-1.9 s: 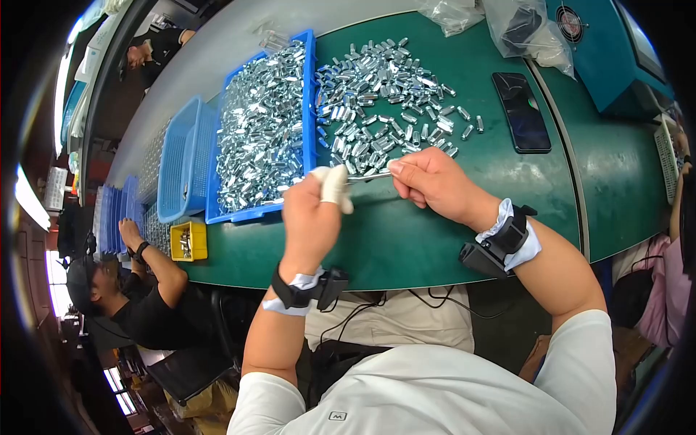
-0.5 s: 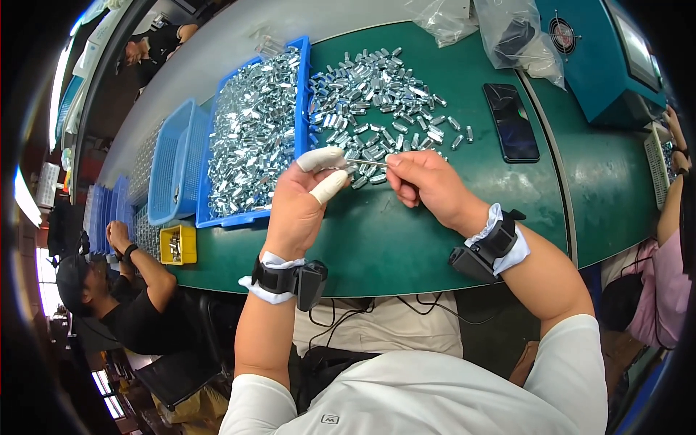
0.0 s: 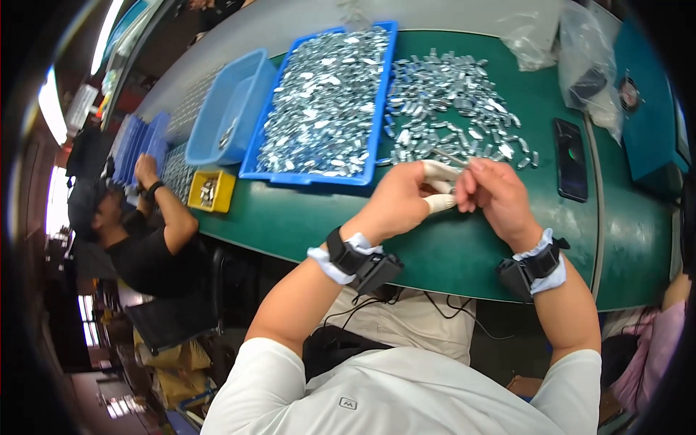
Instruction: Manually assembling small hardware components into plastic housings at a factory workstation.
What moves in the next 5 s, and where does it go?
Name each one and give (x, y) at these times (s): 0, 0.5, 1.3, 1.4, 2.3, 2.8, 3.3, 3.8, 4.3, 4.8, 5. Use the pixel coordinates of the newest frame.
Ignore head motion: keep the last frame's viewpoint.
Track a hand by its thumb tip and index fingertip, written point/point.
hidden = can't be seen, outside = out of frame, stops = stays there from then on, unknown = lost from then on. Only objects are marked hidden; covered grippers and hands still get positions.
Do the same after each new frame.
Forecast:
thin metal rod: (455, 159) (452, 149) (447, 171) (444, 172) (442, 161) (440, 156) (440, 157) (444, 173) (442, 166) (447, 155) (444, 156)
small silver metal sleeve: (422, 150) (429, 144) (434, 167) hidden hidden hidden hidden hidden hidden hidden hidden
left hand: (453, 198)/(458, 183) (417, 139)/(422, 140) (432, 171)/(430, 175) (435, 168)/(429, 180) (375, 149)/(377, 150) (395, 133)/(399, 112) (404, 143)/(409, 136) (434, 178)/(429, 182) (410, 160)/(406, 160) (419, 144)/(423, 126) (412, 145)/(416, 129)
right hand: (476, 160)/(471, 189) (472, 155)/(474, 182) (460, 169)/(458, 195) (457, 171)/(456, 197) (461, 164)/(460, 196) (463, 158)/(459, 188) (460, 160)/(458, 193) (448, 173)/(451, 203) (458, 163)/(460, 197) (469, 152)/(464, 190) (466, 155)/(464, 192)

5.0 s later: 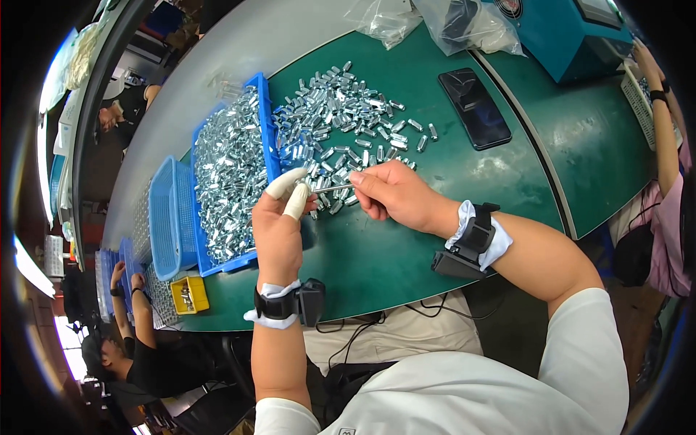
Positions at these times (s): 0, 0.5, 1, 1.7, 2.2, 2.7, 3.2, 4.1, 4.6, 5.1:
thin metal rod: (333, 188) (344, 197) (348, 197) (334, 217) (336, 175) (338, 198) (349, 202) (336, 194) stops
small silver metal sleeve: (308, 191) (322, 196) (338, 202) hidden hidden hidden hidden hidden hidden hidden
left hand: (307, 190)/(304, 173) (336, 206)/(337, 208) (347, 204)/(341, 203) (318, 224)/(316, 226) (318, 191)/(314, 177) (314, 205)/(314, 196) (335, 210)/(337, 203) (267, 206)/(271, 205) (322, 212)/(321, 193) (306, 205)/(303, 194)
right hand: (353, 175)/(371, 209) (347, 192)/(368, 218) (352, 191)/(375, 218) (344, 205)/(370, 230) (357, 165)/(375, 196) (353, 184)/(377, 210) (349, 200)/(374, 221) (353, 182)/(373, 210) stops

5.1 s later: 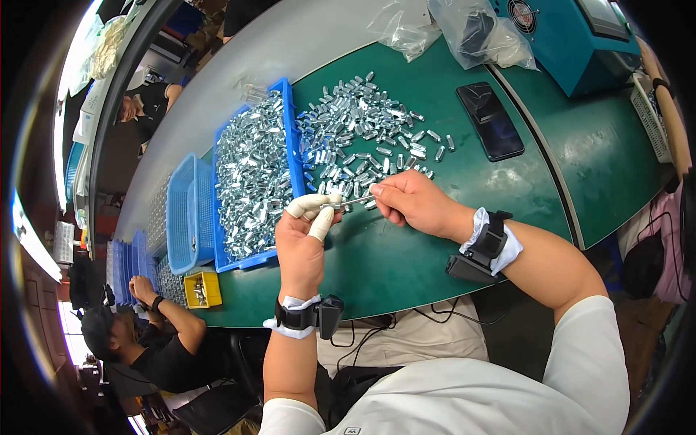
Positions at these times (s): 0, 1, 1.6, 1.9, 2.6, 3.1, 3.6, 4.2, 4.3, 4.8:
thin metal rod: (357, 200) (365, 208) (358, 187) (356, 188) (361, 210) (371, 205) (365, 197) (359, 189) (358, 189) (356, 202)
small silver metal sleeve: hidden hidden hidden hidden (346, 215) (361, 207) hidden hidden hidden hidden
left hand: (328, 208)/(326, 197) (345, 214)/(343, 214) (344, 213)/(342, 195) (340, 214)/(340, 196) (344, 218)/(345, 205) (368, 210)/(357, 188) (321, 213)/(321, 208) (370, 215)/(368, 201) (365, 216)/(364, 203) (326, 211)/(324, 197)
right hand: (372, 189)/(390, 217) (378, 195)/(398, 220) (377, 175)/(390, 203) (374, 177)/(389, 205) (370, 204)/(391, 226) (374, 199)/(394, 223) (376, 188)/(394, 214) (376, 176)/(391, 207) (376, 178)/(391, 208) (372, 188)/(389, 215)

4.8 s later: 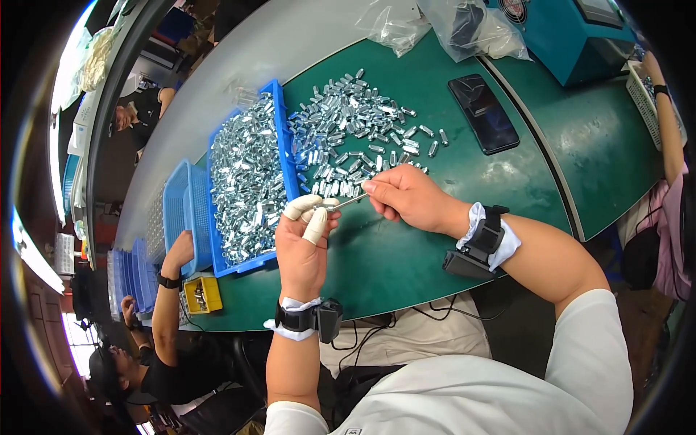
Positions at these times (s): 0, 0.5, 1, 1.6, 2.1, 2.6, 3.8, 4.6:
thin metal rod: (350, 201) (361, 209) (356, 211) (349, 196) (349, 196) (351, 207) (366, 209) (349, 204)
left hand: (320, 211)/(318, 198) (356, 214)/(353, 219) (337, 218)/(333, 217) (331, 219)/(323, 211) (329, 222)/(331, 214) (333, 222)/(333, 210) (363, 217)/(355, 206) (311, 219)/(312, 204)
right hand: (366, 186)/(384, 213) (362, 203)/(383, 227) (362, 198)/(386, 223) (367, 183)/(385, 211) (366, 183)/(385, 212) (362, 194)/(384, 219) (364, 204)/(389, 227) (365, 194)/(383, 220)

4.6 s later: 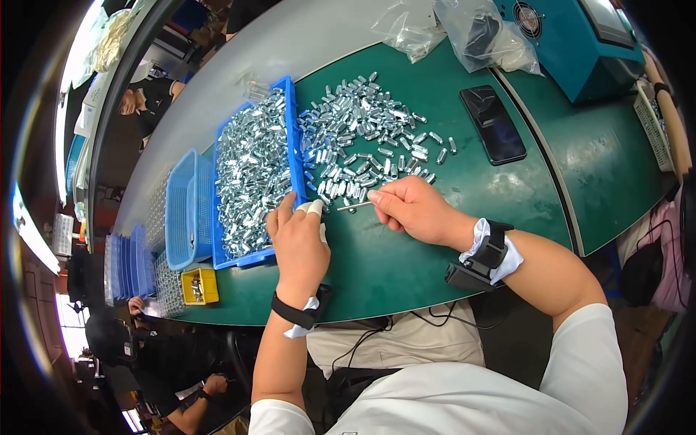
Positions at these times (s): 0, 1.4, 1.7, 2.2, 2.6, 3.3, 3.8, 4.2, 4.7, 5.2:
thin metal rod: (355, 206) (361, 225) (358, 199) (356, 198) (357, 207) (368, 222) (357, 210) stops
left hand: (316, 218)/(318, 203) (353, 220)/(351, 221) (282, 218)/(284, 214) (335, 209)/(337, 200) (336, 219)/(331, 209) (362, 228)/(353, 213) (281, 215)/(277, 210) (330, 217)/(329, 205) (326, 220)/(329, 205) (329, 219)/(324, 207)
right hand: (371, 196)/(388, 224) (368, 215)/(388, 239) (374, 192)/(391, 220) (374, 189)/(390, 216) (373, 198)/(393, 222) (370, 217)/(389, 238) (372, 198)/(391, 223) stops

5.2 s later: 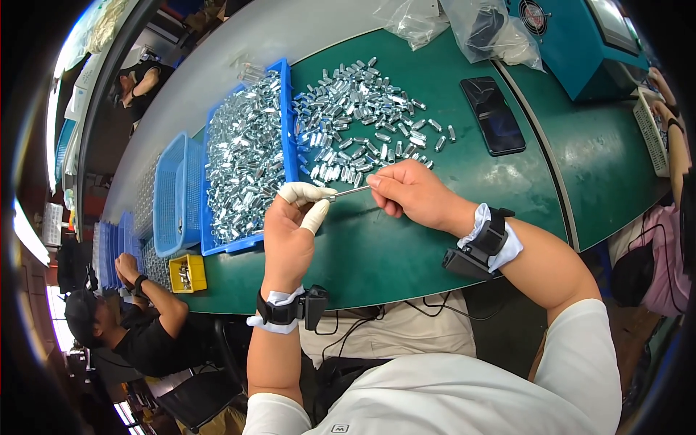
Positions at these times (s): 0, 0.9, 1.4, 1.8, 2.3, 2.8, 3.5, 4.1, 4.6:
thin metal rod: (353, 190) (375, 190) (367, 201) (354, 170) (356, 168) (367, 169) hidden hidden hidden
left hand: (324, 203)/(319, 191) (370, 192)/(369, 208) (356, 203)/(352, 207) (266, 207)/(264, 202) (311, 187)/(309, 170) (326, 185)/(328, 183) (333, 184)/(330, 178) (341, 185)/(344, 182) (344, 182)/(348, 178)
right hand: (369, 179)/(385, 208) (375, 187)/(392, 215) (375, 188)/(393, 218) (378, 160)/(386, 191) (381, 157)/(386, 189) (385, 159)/(394, 188) (394, 164)/(404, 190) (408, 147)/(412, 163) (414, 152)/(421, 173)

